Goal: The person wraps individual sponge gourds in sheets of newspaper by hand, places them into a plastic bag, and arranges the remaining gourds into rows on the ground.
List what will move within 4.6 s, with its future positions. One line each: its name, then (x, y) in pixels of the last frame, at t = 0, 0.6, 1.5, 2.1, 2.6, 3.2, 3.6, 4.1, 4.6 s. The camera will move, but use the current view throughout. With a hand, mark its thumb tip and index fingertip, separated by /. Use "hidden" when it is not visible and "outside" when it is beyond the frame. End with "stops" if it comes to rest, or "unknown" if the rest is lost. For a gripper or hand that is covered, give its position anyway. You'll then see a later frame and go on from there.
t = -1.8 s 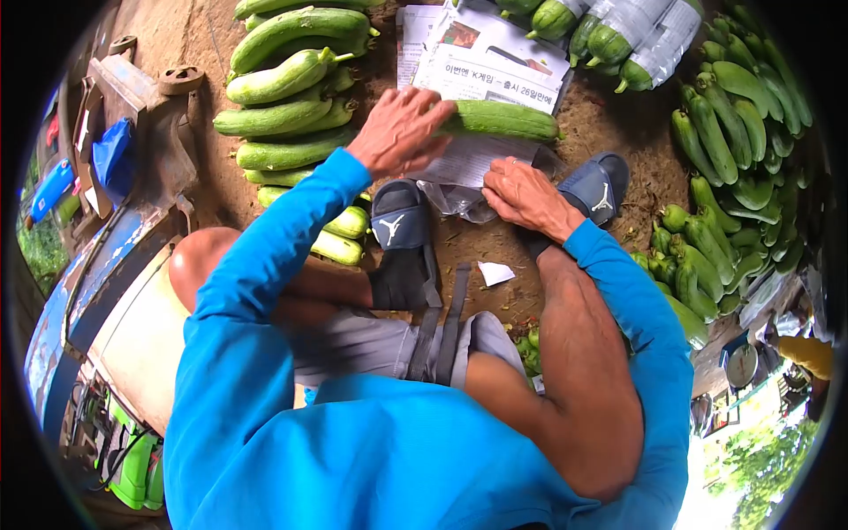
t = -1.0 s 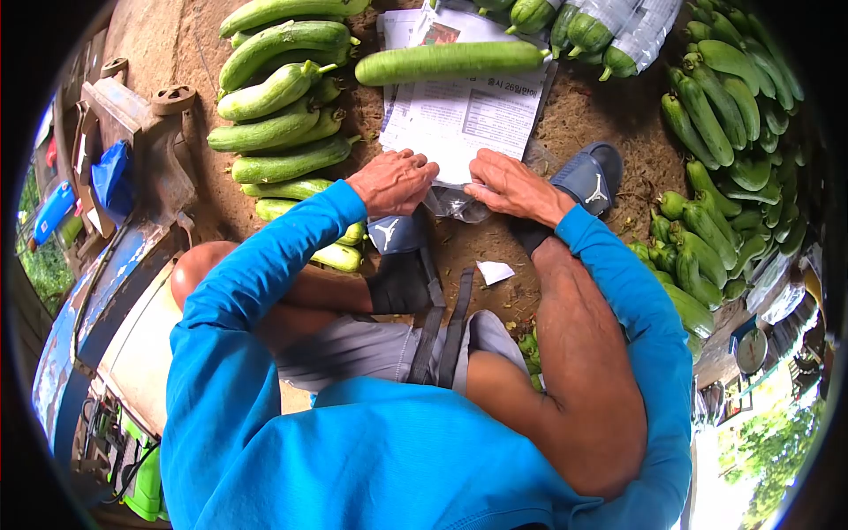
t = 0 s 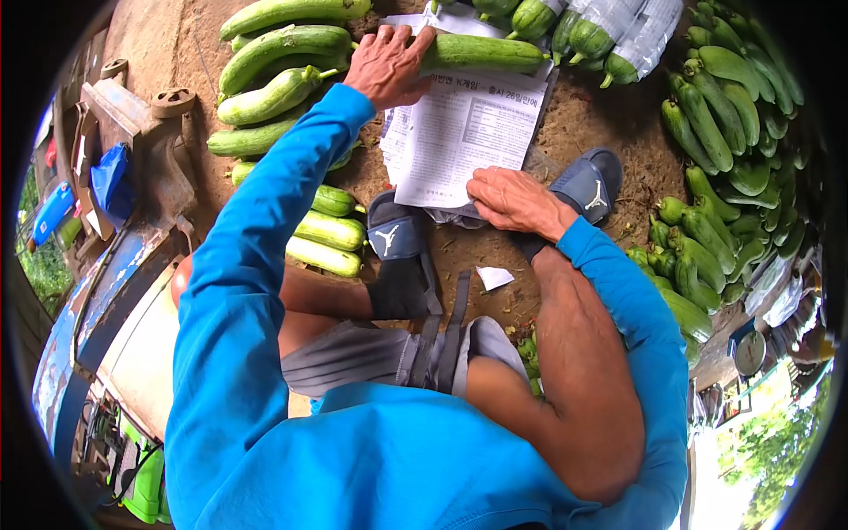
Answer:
green sponge gourd: (457, 53) (483, 154) (467, 144) (481, 105) (492, 76) (501, 89) (448, 81) (552, 20) outside
newspaper sheet: (466, 139) (468, 125) (474, 114) (485, 100) (476, 72) (502, 92) (449, 73) (555, 17) outside
clear plastic bag of wrapped gourds: (599, 26) (599, 26) (599, 26) (599, 26) (599, 26) (599, 26) (599, 26) outside outside
left hand: (426, 71)/(430, 25) (454, 170)/(465, 125) (461, 180)/(470, 143) (494, 86)/(483, 68) (461, 119)/(463, 114) (502, 133)/(497, 113) (446, 96)/(431, 94) (545, 46)/(494, 41) outside
right hand: (481, 201)/(483, 192) (483, 211)/(486, 204) (492, 142)/(500, 133) (492, 138)/(494, 92) (492, 100)/(498, 53) (517, 107)/(466, 93) (559, 7)/outside outside outside

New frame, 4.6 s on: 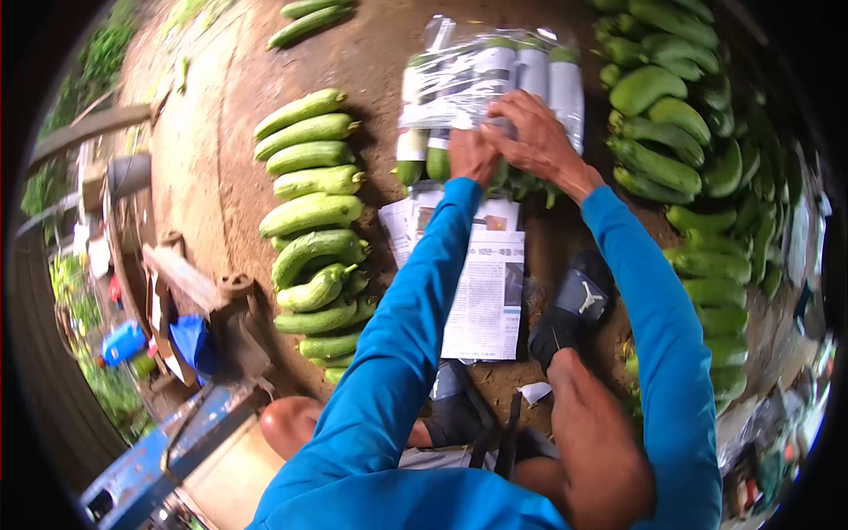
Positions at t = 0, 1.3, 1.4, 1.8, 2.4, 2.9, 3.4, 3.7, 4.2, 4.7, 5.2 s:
green sponge gourd: (305, 134) (305, 134) (305, 134) (235, 155) (440, 301) (424, 289) (402, 293) (405, 296) (398, 283) (422, 290) (459, 277)
newspaper sheet: (482, 294) (482, 294) (482, 294) (482, 294) (482, 294) (482, 294) (482, 294) (481, 284) (481, 283) (485, 288) (454, 308)
clear plastic bag of wrapped gourds: (493, 93) (490, 120) stops
left hand: (506, 126)/(495, 114) (353, 129)/(337, 103) (341, 137)/(329, 110) (174, 190)/(172, 178) (304, 334)/(332, 301) (404, 349)/(417, 336) (394, 350)/(395, 330) (391, 333)/(405, 331) (388, 345)/(396, 331) (411, 339)/(405, 333) (422, 354)/(405, 325)
right hand: (488, 127)/(495, 109) (489, 276)/(483, 265) (491, 272)/(487, 262) (457, 244)/(447, 235) (362, 330)/(377, 292) (405, 323)/(412, 299) (484, 352)/(479, 336) (488, 353)/(492, 345) (453, 347)/(467, 335) (450, 337)/(462, 334) (444, 368)/(448, 362)

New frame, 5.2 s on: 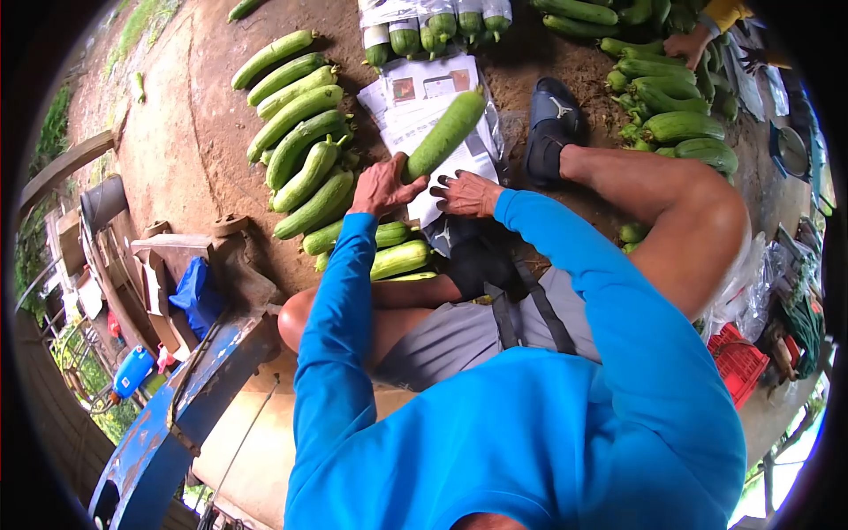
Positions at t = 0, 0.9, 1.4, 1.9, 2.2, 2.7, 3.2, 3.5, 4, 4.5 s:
green sponge gourd: (441, 136) (457, 164) (447, 163) (447, 150) (441, 146) (430, 132) (480, 118) (468, 82) (407, 88) (408, 26)
newspaper sheet: (444, 162) (439, 145) (437, 145) (448, 137) (439, 140) (434, 127) (488, 121) (457, 91) (403, 83) (406, 19)
clear plastic bag of wrapped gourds: (435, 20) (435, 20) (435, 20) (435, 20) (435, 20) (435, 20) (435, 20) (435, 20) outside outside
left hand: (426, 177)/(402, 164) (429, 176)/(417, 160) (451, 192)/(436, 158) (441, 169)/(426, 148) (450, 168)/(424, 136) (437, 149)/(407, 113) (460, 151)/(438, 96) (437, 137)/(409, 87) (404, 94)/(385, 86) (405, 24)/(391, 25)
right hand: (451, 207)/(453, 200) (454, 177)/(455, 169) (442, 153)/(449, 146) (455, 164)/(438, 141) (455, 148)/(440, 126) (448, 133)/(422, 106) (455, 99)/(459, 139) (444, 76)/(455, 121) (413, 13)/outside (400, 0)/outside

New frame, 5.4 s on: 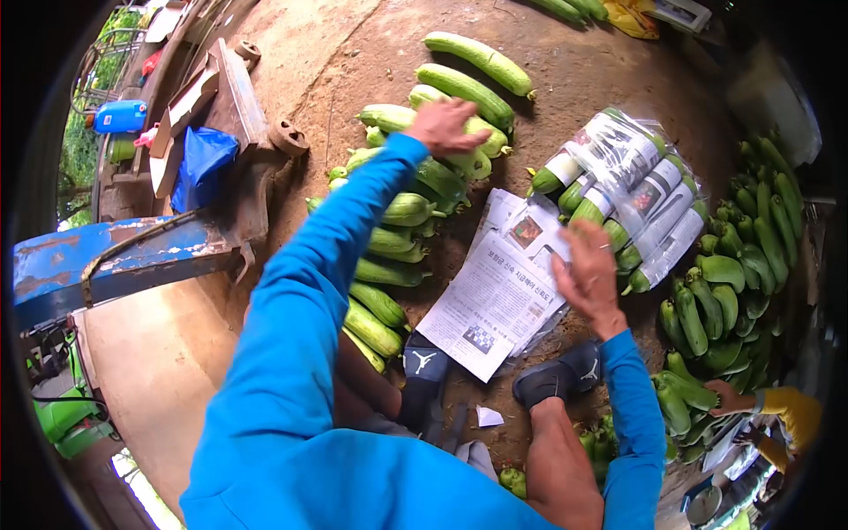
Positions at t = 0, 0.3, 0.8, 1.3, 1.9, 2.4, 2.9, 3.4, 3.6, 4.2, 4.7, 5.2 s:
green sponge gourd: (431, 136) (435, 137) (363, 246) (347, 310) (344, 285) stops
green sponge gourd: (349, 317) (349, 317) (349, 317) (349, 317) (349, 317) (349, 317) (349, 317) (349, 317) (323, 304) (325, 281) (511, 294) (488, 322)
newspaper sheet: (490, 305) (490, 305) (490, 305) (490, 305) (490, 305) (490, 305) (490, 305) (500, 298) (509, 294) (501, 297) (497, 300) (495, 303)
left hand: (490, 132)/(470, 112) (431, 152)/(435, 117) (346, 274)/(339, 237) (338, 329)/(339, 295) (282, 274)/(280, 255) (319, 327)/(316, 316) (384, 351)/(392, 336) (384, 352)/(394, 333) (349, 324)/(361, 304) (256, 252)/(276, 217) (504, 224)/(510, 222) (449, 268)/(459, 277)
right hand: (560, 254)/(567, 230) (500, 329)/(498, 301) (459, 365)/(471, 320) (466, 354)/(468, 331) (482, 357)/(486, 338) (483, 359)/(487, 342) (477, 351)/(483, 338) (481, 343)/(490, 338) (491, 347)/(497, 341) (488, 348)/(495, 334) (482, 348)/(489, 336) (478, 360)/(486, 355)

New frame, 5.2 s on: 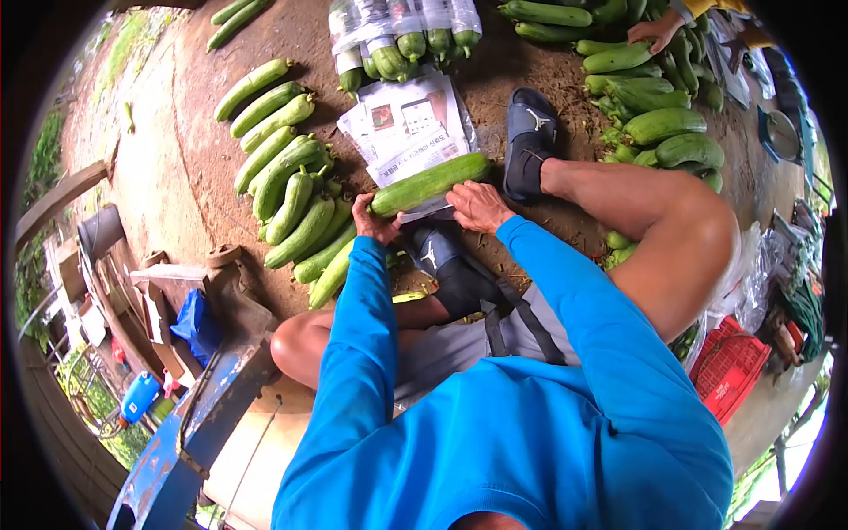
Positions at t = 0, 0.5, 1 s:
newspaper sheet: (421, 170) (428, 186) (421, 174)
left hand: (365, 188)/(382, 185) (433, 200)/(415, 166) (440, 211)/(424, 183)
right hand: (455, 210)/(454, 200) (463, 225)/(458, 214) (457, 216)/(452, 204)

